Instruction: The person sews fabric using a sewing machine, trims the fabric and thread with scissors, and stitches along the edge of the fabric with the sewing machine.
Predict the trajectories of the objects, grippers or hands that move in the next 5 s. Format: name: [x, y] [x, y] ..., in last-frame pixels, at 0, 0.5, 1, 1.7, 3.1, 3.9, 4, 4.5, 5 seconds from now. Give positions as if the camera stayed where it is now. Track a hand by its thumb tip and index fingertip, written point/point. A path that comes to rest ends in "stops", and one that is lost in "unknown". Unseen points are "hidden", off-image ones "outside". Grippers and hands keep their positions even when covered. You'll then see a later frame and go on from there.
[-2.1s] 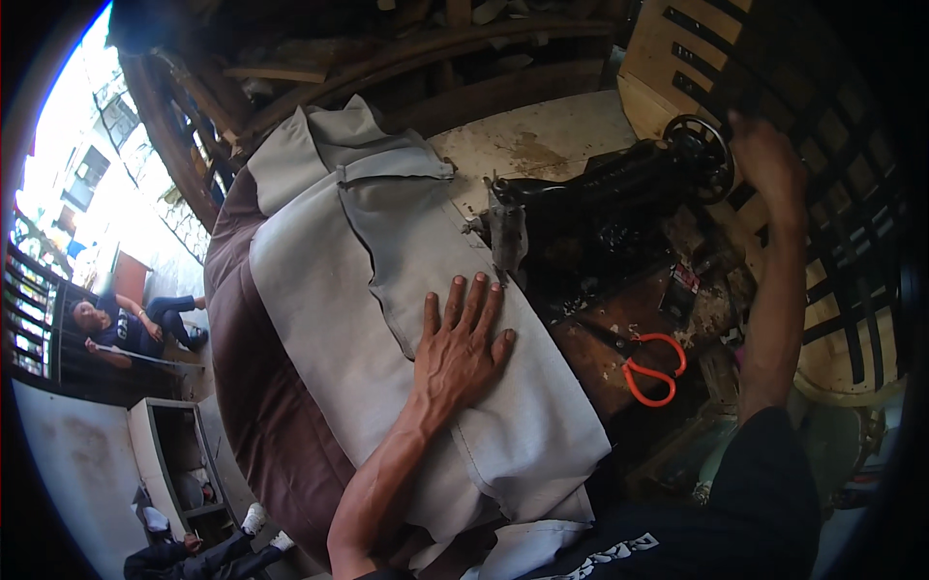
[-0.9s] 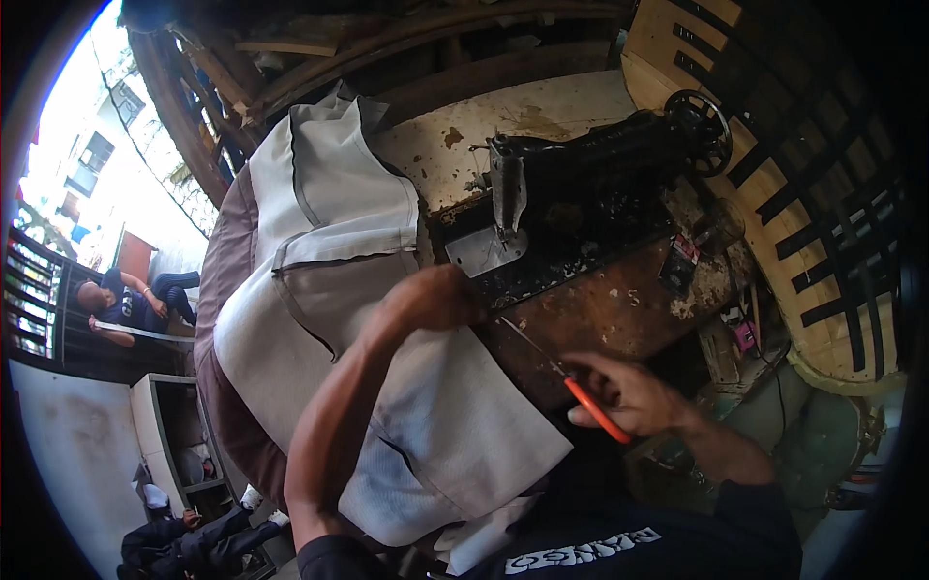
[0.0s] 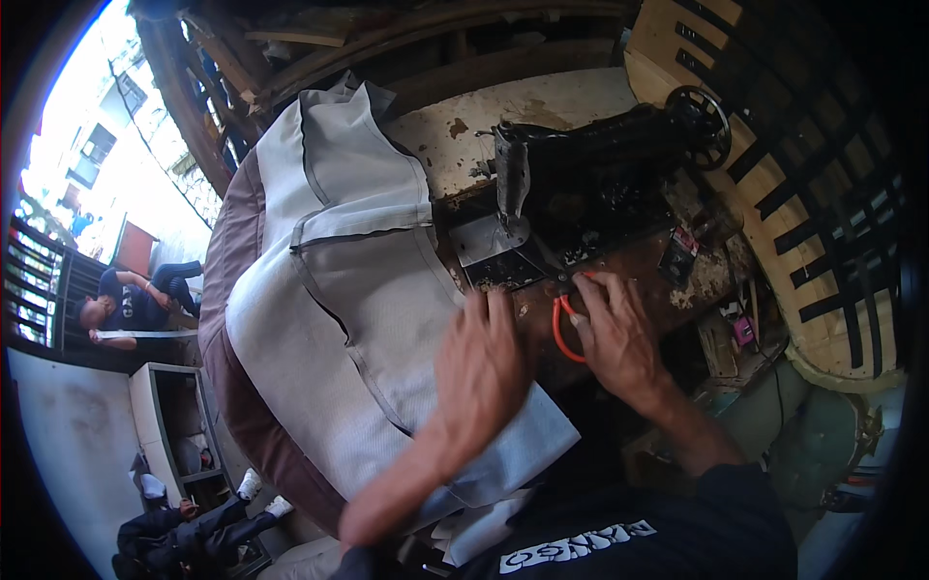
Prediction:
grey and maroon fabric cover: [356, 304] [340, 336] [343, 354] [340, 335] [334, 326] [362, 343] [362, 343] [363, 292] [380, 275]
orange-handled scissors: [569, 297] [565, 293] [565, 293] [561, 297] [537, 343] [593, 268] stops
left hand: [532, 329]/[499, 302] [465, 398]/[466, 399] [257, 363]/[273, 363] [384, 303]/[409, 300] [381, 322]/[412, 318] [377, 372]/[423, 315] [395, 253]/[421, 236] [474, 274]/[450, 211] [515, 307]/[492, 245]
right hand: [568, 324]/[569, 293] [466, 388]/[473, 377] [528, 404]/[534, 409] [580, 330]/[581, 287] [522, 360]/[525, 316] [514, 329]/[523, 312] [507, 297]/[512, 294] [519, 396]/[529, 395] [543, 439]/[545, 441]

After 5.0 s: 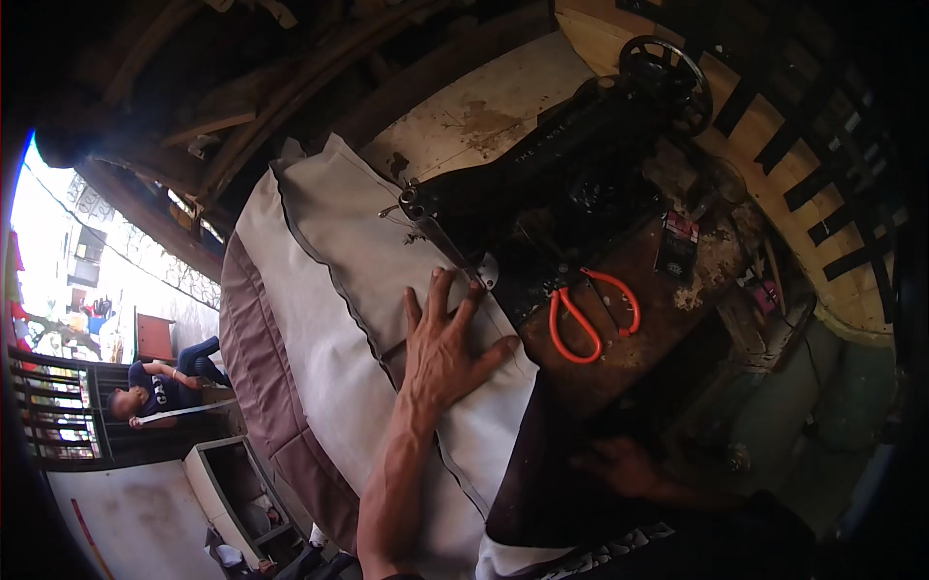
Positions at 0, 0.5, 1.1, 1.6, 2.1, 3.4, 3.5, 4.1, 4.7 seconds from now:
grey and maroon fabric cover: [370, 348] [365, 352] [378, 341] [379, 343] [370, 348] [367, 319] [369, 316] [363, 300] [395, 366]
left hand: [514, 344]/[476, 284] [513, 335]/[483, 280] [520, 336]/[491, 281] [516, 336]/[486, 286] [513, 334]/[483, 285] [504, 328]/[493, 297] [503, 326]/[493, 298] [496, 308]/[493, 290] [514, 336]/[505, 309]
right hand: [570, 461]/[576, 457] [556, 333]/[567, 348] [490, 267]/[484, 250] [533, 319]/[539, 312] [673, 49]/[678, 59] [398, 203]/[411, 191] [398, 201]/[411, 190] [392, 181]/[405, 171] [582, 305]/[584, 268]

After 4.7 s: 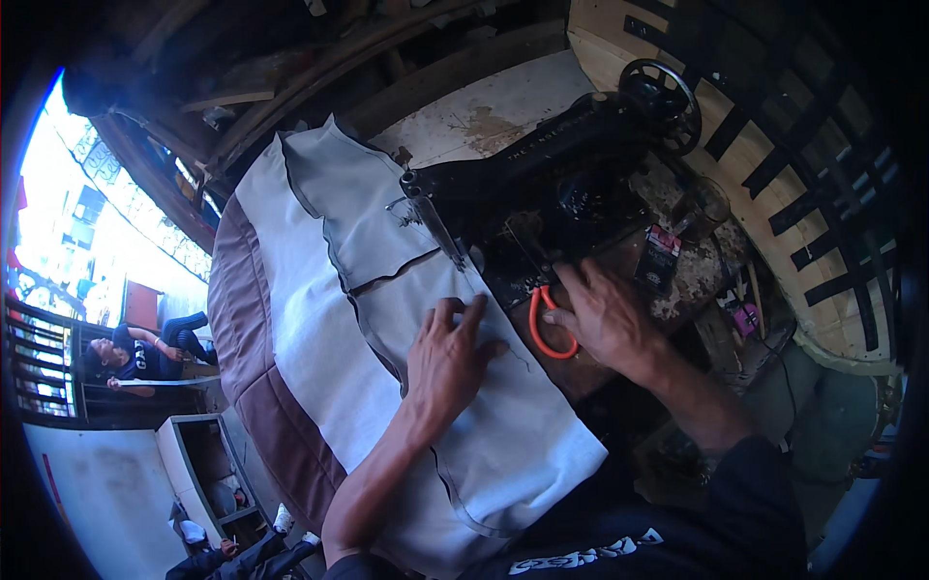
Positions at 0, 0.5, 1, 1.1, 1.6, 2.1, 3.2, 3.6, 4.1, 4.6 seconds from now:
grey and maroon fabric cover: [374, 341] [372, 339] [370, 343] [369, 343] [373, 336] [364, 319] [374, 338] [371, 339] stops
orange-handled scissors: [550, 293] [569, 311] [544, 309] [562, 298] [602, 263] stops
left hand: [492, 328]/[486, 302] [446, 311]/[444, 309] [473, 326]/[477, 322] [485, 339]/[488, 338] [499, 347]/[497, 307] [490, 349]/[493, 310] [458, 343]/[470, 318] [461, 348]/[476, 324] [475, 359]/[494, 325] [482, 364]/[498, 330]
right hand: [560, 306]/[565, 271] [581, 333]/[559, 292] [543, 323]/[531, 287] [560, 315]/[553, 276] [490, 240]/[493, 236] [472, 234]/[482, 231] [499, 381]/[498, 370] [510, 400]/[480, 391] [534, 432]/[507, 418] [543, 423]/[517, 411]

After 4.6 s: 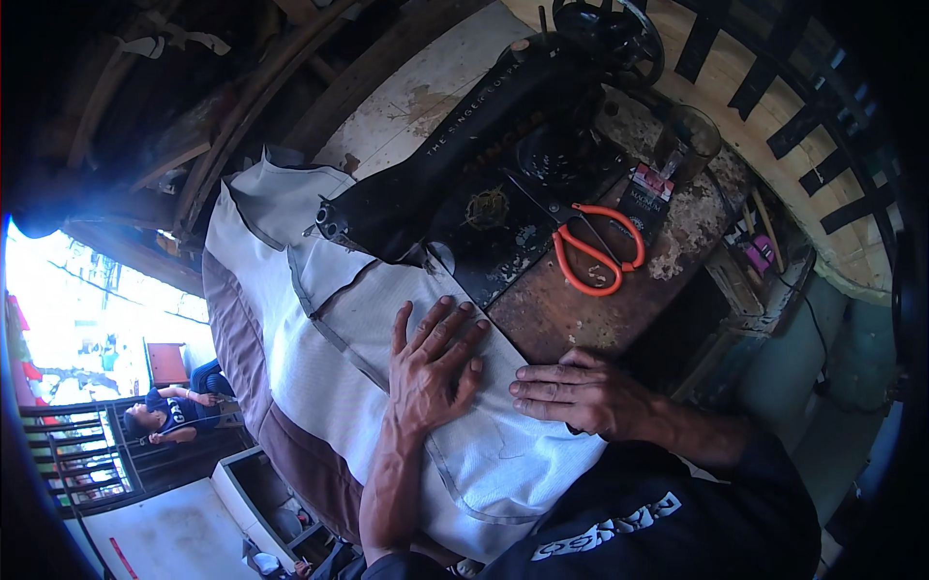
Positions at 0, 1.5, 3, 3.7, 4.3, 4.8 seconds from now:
grey and maroon fabric cover: [360, 371] [330, 331] [352, 347] [333, 333] [318, 315] [321, 299]
left hand: [476, 363]/[485, 324] [446, 330]/[455, 289] [494, 370]/[492, 326] [488, 365]/[489, 316] [455, 350]/[460, 303] [445, 332]/[452, 287]
right hand: [550, 413]/[520, 405] [540, 374]/[508, 368] [546, 398]/[520, 376] [544, 379]/[519, 364] [516, 362]/[490, 343] [500, 342]/[472, 326]

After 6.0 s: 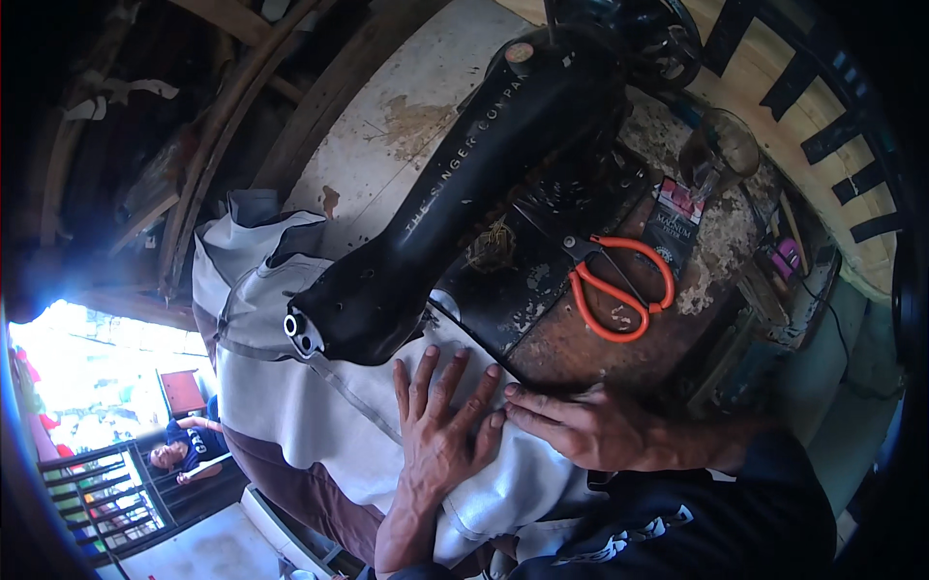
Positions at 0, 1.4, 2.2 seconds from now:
grey and maroon fabric cover: [348, 399] [330, 369] [328, 361]
left hand: [498, 411]/[495, 368] [473, 392]/[472, 362] [444, 366]/[452, 334]
right hand: [543, 426]/[512, 405] [528, 379]/[489, 373] [503, 346]/[458, 346]

